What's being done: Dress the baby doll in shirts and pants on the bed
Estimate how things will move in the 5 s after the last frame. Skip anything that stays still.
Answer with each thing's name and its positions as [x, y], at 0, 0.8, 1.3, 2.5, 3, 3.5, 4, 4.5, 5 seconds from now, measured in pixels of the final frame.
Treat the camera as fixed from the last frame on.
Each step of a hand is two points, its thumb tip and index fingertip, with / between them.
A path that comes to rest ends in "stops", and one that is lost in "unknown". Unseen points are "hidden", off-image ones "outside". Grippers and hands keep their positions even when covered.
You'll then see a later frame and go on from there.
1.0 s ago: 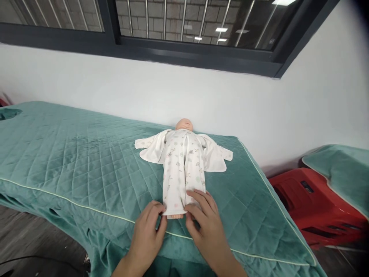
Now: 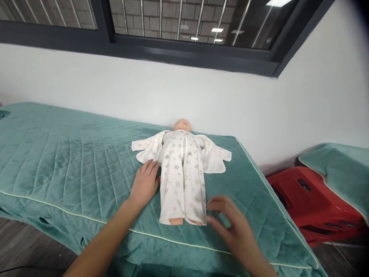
left hand: [157, 175]/[162, 164] [175, 164]/[177, 163] unknown
right hand: [210, 210]/[209, 208] [194, 167]/[188, 159] [193, 165]/[190, 155] [194, 176]/[189, 173] [194, 178]/[190, 178] [198, 183]/[193, 183] [203, 183]/[194, 182] [206, 184]/[197, 183] [207, 184]/[198, 183]

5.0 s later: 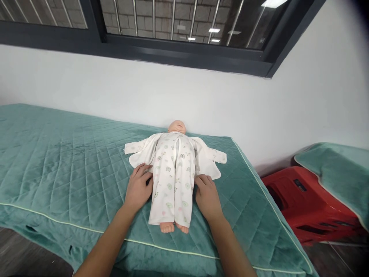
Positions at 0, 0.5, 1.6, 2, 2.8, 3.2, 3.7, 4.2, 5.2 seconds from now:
white printed baby shirt: [176, 148] [175, 150] [176, 150] [175, 151] [173, 151] [176, 153] [176, 157] stops
left hand: [152, 176]/[154, 179] [145, 165]/[144, 162] [134, 156]/[132, 158] [134, 156]/[133, 158] [169, 175]/[177, 172] [170, 136]/[175, 133] [174, 133]/[177, 132] [176, 130]/[177, 131] [176, 133]/[177, 132]
right hand: [200, 187]/[191, 186] [206, 183]/[198, 179] [215, 167]/[216, 169] [182, 170]/[177, 172] [189, 174]/[187, 176] [185, 134]/[186, 138] [181, 135]/[182, 138] [180, 130]/[179, 131] [178, 133]/[176, 134]

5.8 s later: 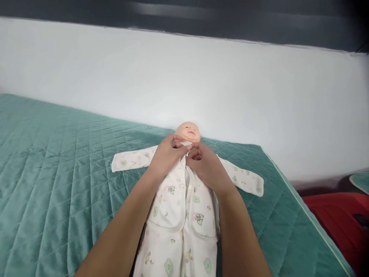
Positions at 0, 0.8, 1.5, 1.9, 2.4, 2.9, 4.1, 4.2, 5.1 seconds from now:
left hand: [189, 147]/[184, 141] [184, 151]/[193, 150] [186, 147]/[190, 150] [177, 144]/[186, 143] [182, 161]/[185, 157] [188, 163]/[186, 166] [187, 166]/[186, 165] [187, 166]/[185, 165] [183, 170]/[183, 164]
right hand: [187, 157]/[187, 151] [195, 148]/[191, 149] [193, 145]/[197, 159] [195, 147]/[189, 154] [187, 173]/[191, 168] [190, 167]/[193, 165] [188, 168]/[188, 163] [186, 169]/[187, 164] [185, 175]/[190, 163]

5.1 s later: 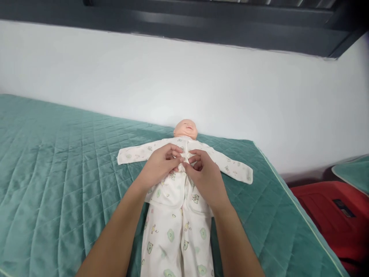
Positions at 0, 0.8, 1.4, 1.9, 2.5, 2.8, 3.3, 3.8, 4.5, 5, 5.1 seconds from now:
left hand: [184, 158]/[183, 153] [183, 179]/[184, 181] [189, 173]/[183, 179] [191, 172]/[189, 177] [190, 174]/[187, 175] [182, 179]/[187, 173] [184, 185]/[187, 178] [184, 156]/[193, 150] [186, 148]/[190, 139] stops
right hand: [185, 162]/[189, 153] [193, 183]/[199, 188] [191, 171]/[192, 181] [194, 169]/[192, 183] [193, 167]/[191, 172] [191, 169]/[188, 169] [199, 165]/[196, 164] [195, 162]/[195, 152] [186, 160]/[187, 144] [185, 151]/[184, 143] [187, 150]/[186, 142]

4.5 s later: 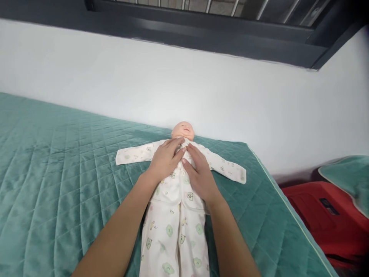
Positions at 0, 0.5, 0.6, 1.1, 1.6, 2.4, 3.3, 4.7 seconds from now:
white printed baby pants: [176, 238] [176, 238] [176, 238] [176, 238] [176, 238] [176, 238] [176, 238] [172, 250]
left hand: [184, 148]/[187, 140] [180, 148]/[186, 140] [181, 149]/[187, 142] [153, 153]/[153, 142] [124, 162]/[120, 148] [119, 162]/[123, 149] [113, 159]/[121, 148] outside
right hand: [184, 160]/[184, 145] [182, 151]/[182, 144] [185, 151]/[183, 143] [209, 163]/[211, 152] [234, 175]/[240, 167] [242, 177]/[244, 169] [248, 178]/[246, 171] outside

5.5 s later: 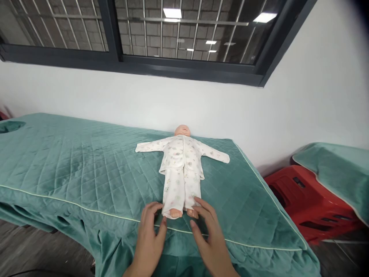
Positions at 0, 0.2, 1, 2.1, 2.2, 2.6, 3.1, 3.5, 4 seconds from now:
left hand: [165, 216]/[166, 207] [177, 217]/[181, 202] [183, 204]/[188, 202] [177, 214]/[179, 207] [178, 213]/[178, 210] [172, 215]/[176, 216] [157, 204]/[158, 197] [165, 170]/[167, 164] [165, 173]/[167, 176]
right hand: [195, 220]/[191, 209] [202, 219]/[200, 204] [197, 207]/[197, 211] [189, 215]/[181, 205] [189, 212]/[180, 206] [191, 216]/[182, 212] unknown

